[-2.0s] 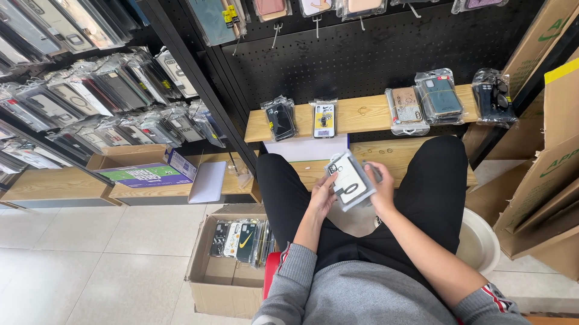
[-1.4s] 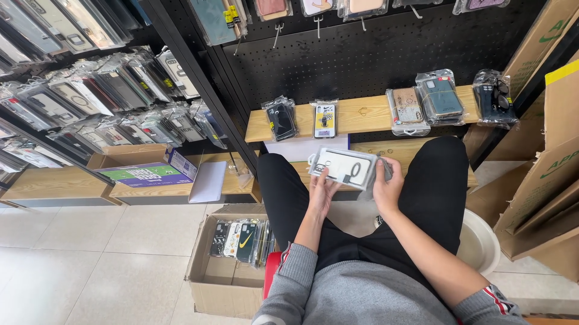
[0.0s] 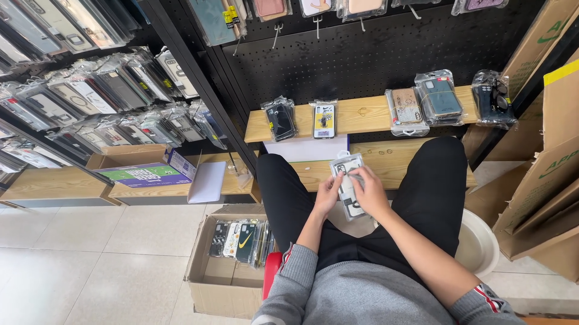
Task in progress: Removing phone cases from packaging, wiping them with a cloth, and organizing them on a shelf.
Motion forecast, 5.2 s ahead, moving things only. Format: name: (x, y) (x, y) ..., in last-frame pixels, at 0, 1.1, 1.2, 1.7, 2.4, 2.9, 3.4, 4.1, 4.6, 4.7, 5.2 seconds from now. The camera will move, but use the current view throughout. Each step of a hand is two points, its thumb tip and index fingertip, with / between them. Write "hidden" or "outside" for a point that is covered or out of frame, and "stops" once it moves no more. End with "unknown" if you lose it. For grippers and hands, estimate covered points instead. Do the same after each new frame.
white packaged phone case with black ring: (351, 186) (344, 191) (350, 199) (329, 180) (350, 158) (330, 123) stops
gray cleaning cloth: (357, 182) (350, 189) (358, 183) (346, 195) (372, 196) (369, 195) (367, 197) stops
left hand: (345, 172)/(348, 180) (334, 173)/(338, 179) (346, 175)/(350, 183) (314, 169)/(318, 169) (344, 176)/(339, 175) (323, 140)/(316, 143) (328, 140)/(311, 137) (289, 137)/(277, 134) (285, 133)/(275, 135) stops
right hand: (352, 177)/(350, 174) (343, 188)/(341, 183) (352, 180)/(350, 176) (338, 197)/(334, 191) (356, 170)/(363, 169) (365, 170)/(366, 169) (361, 175)/(361, 175) (359, 176)/(359, 177) stops

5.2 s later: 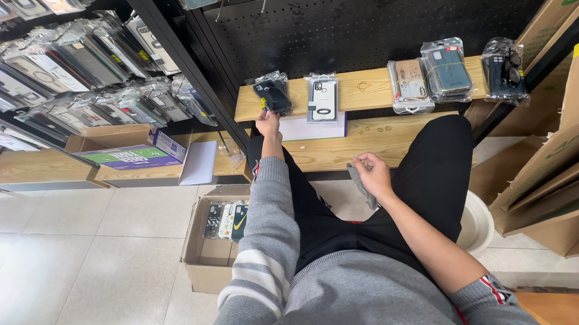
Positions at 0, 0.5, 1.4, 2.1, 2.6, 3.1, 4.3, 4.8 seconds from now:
gray cleaning cloth: (361, 183) (359, 183) (364, 157) (355, 162) (360, 163) (351, 168) (339, 179) (346, 177)
black packaged phone case with yellow sticker: (272, 96) (276, 98) (329, 155) (339, 165) (342, 172) (342, 172) (328, 159) (330, 161)
left hand: (274, 111)/(264, 113) (289, 110)/(281, 108) (316, 155)/(327, 156) (329, 150)/(347, 154) (336, 152)/(351, 160) (335, 150)/(349, 158) (316, 151)/(333, 156) (318, 148)/(335, 154)
right hand: (354, 161)/(354, 162) (353, 160)/(353, 161) (359, 153)/(363, 142) (346, 156)/(345, 153) (351, 154)/(352, 145) (340, 163)/(337, 159) (328, 177)/(325, 175) (333, 169)/(332, 166)

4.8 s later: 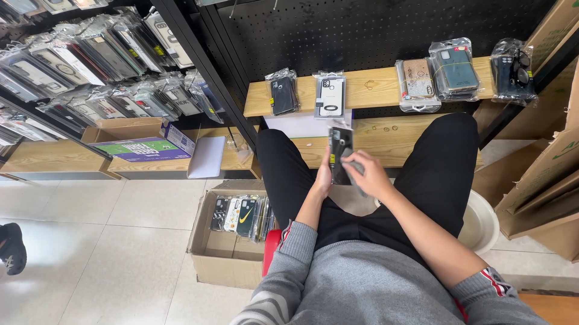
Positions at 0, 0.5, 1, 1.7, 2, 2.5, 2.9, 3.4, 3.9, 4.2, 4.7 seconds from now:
gray cleaning cloth: (356, 172) (370, 158) (370, 158) (379, 151) (364, 160) (365, 159) (351, 173) (374, 155) (365, 158) (376, 155) (374, 154)
black packaged phone case with yellow sticker: (341, 154) (350, 161) (351, 161) (355, 165) (354, 166) (353, 168) (343, 156) (354, 164) (344, 156) (351, 161) (348, 160)
left hand: (329, 143)/(345, 150) (338, 147)/(352, 153) (339, 142)/(352, 149) (365, 168)/(363, 158) (361, 169)/(360, 160) (349, 140)/(357, 156) (322, 139)/(339, 145) (360, 161)/(362, 154) (339, 151)/(340, 147) (349, 156)/(352, 151) (343, 153)/(345, 154)
right hand: (344, 164)/(343, 161) (361, 151)/(361, 148) (362, 150)/(361, 147) (372, 144)/(373, 142) (352, 155)/(351, 153) (353, 154)/(353, 152) (340, 170)/(338, 167) (366, 147)/(365, 145) (355, 154)/(354, 151) (367, 145)/(368, 143) (365, 146)/(364, 143)

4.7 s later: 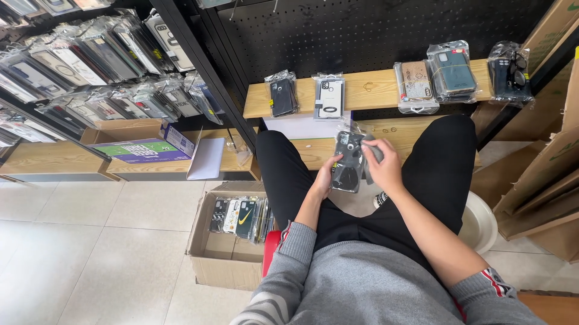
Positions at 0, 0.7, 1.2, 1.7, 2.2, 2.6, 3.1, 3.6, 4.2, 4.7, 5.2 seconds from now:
gray cleaning cloth: (373, 155) (370, 157) (368, 158) (368, 157) (367, 158) (373, 155) (373, 158) (370, 157) (370, 157) (362, 163) (356, 171)
black packaged phone case with yellow sticker: (347, 161) (347, 160) (346, 160) (349, 163) (349, 164) (352, 165) (352, 167) (353, 172) (352, 175) (349, 164) (343, 157)
left hand: (342, 154)/(344, 155) (340, 153)/(341, 153) (339, 153)/(343, 155) (342, 158)/(343, 155) (345, 157)/(347, 154) (349, 161)/(352, 158) (340, 152)/(349, 154) (343, 160)/(353, 163) (350, 164)/(354, 170) (349, 153)/(350, 151) (338, 153)/(337, 150)
right hand: (364, 147)/(363, 144) (360, 150)/(359, 147) (359, 151)/(357, 148) (359, 152)/(357, 150) (357, 154)/(357, 151) (364, 150)/(363, 148) (365, 152)/(364, 150) (359, 154)/(358, 151) (360, 153)/(358, 150) (350, 158)/(351, 156) (344, 165)/(345, 162)

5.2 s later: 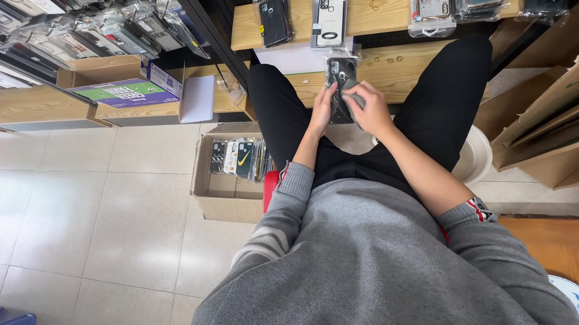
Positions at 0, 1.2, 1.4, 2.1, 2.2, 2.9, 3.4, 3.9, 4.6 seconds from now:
gray cleaning cloth: (355, 103) (374, 83) (382, 80) (382, 83) (376, 85) (381, 84) (350, 109) (356, 104) (359, 96)
black packaged phone case with yellow sticker: (341, 88) (354, 103) (356, 103) (352, 97) (348, 96) (352, 101) (340, 93) (344, 96) (344, 103)
left hand: (336, 84)/(335, 81) (362, 98)/(364, 88) (360, 99)/(364, 90) (355, 88)/(351, 84) (347, 83)/(344, 82) (356, 90)/(351, 87) (320, 80)/(335, 84) (339, 81)/(349, 82) (347, 86)/(355, 90)
right hand: (342, 97)/(343, 93) (362, 78)/(363, 76) (373, 73)/(374, 72) (372, 71)/(374, 70) (366, 76)/(368, 73) (371, 75)/(375, 73) (337, 106)/(337, 104) (343, 96)/(344, 94) (346, 91)/(345, 88)

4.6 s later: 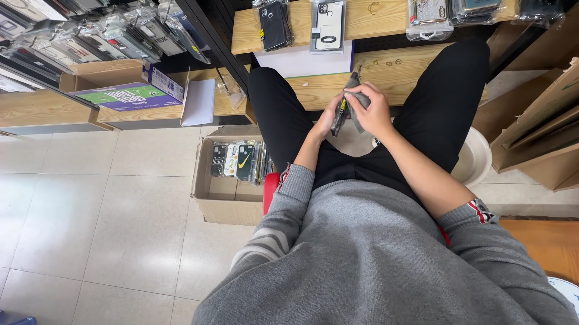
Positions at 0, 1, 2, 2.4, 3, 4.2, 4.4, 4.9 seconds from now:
gray cleaning cloth: (358, 99) (360, 103) (347, 114) (345, 113) (350, 108) (357, 106) (367, 95) (347, 113)
black packaged phone case with yellow sticker: (344, 106) (342, 100) (340, 103) (318, 94) (329, 91) (331, 93) (345, 101) (335, 95)
left hand: (346, 89)/(354, 93) (329, 85)/(350, 93) (335, 87)/(350, 94) (305, 87)/(326, 79) (318, 81)/(330, 83) (319, 80)/(330, 85) (340, 85)/(347, 94) (324, 83)/(331, 87)
right hand: (345, 94)/(345, 91) (348, 94)/(347, 90) (334, 110)/(333, 107) (335, 111)/(334, 109) (338, 104)/(338, 101) (343, 100)/(343, 97) (356, 87)/(357, 86) (336, 110)/(336, 107)

